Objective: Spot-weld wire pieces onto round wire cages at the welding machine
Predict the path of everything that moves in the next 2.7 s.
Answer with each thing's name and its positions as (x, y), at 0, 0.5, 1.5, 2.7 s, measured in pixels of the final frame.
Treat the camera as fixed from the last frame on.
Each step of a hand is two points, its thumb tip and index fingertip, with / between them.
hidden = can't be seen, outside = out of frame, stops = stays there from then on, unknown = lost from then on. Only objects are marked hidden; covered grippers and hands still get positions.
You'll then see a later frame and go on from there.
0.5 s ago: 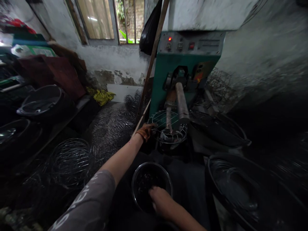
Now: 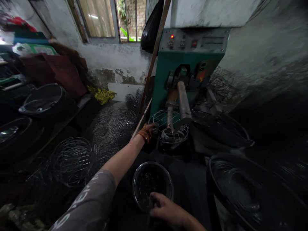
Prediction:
small bent wire piece: (152, 200) (166, 167) (172, 145) (174, 138)
left hand: (160, 123)/(156, 122) (157, 129)/(151, 126) (157, 131)/(150, 129) unknown
right hand: (153, 217)/(150, 205) (163, 170)/(162, 169) (167, 141)/(169, 145) (170, 136)/(172, 139)

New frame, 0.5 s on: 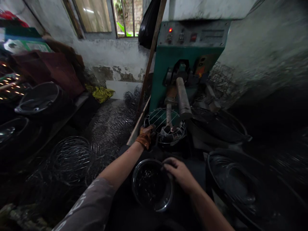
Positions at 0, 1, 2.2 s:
small bent wire piece: (165, 165) (170, 142) (173, 136)
right hand: (162, 167)/(161, 166) (166, 139)/(168, 142) (169, 134)/(171, 137)

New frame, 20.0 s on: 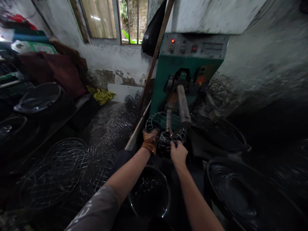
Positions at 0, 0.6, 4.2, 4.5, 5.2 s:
round wire cage: hidden (165, 129) (165, 143) (166, 143) (168, 144)

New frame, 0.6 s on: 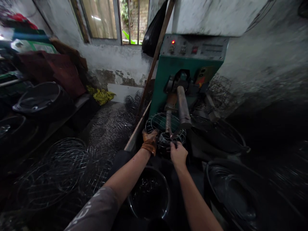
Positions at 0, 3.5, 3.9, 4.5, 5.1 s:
round wire cage: (166, 130) (165, 143) (166, 144) (168, 145) (173, 145)
left hand: (160, 129)/(152, 128) (155, 149)/(154, 135) (155, 149)/(155, 133) (158, 148)/(156, 133) (163, 147)/(163, 132)

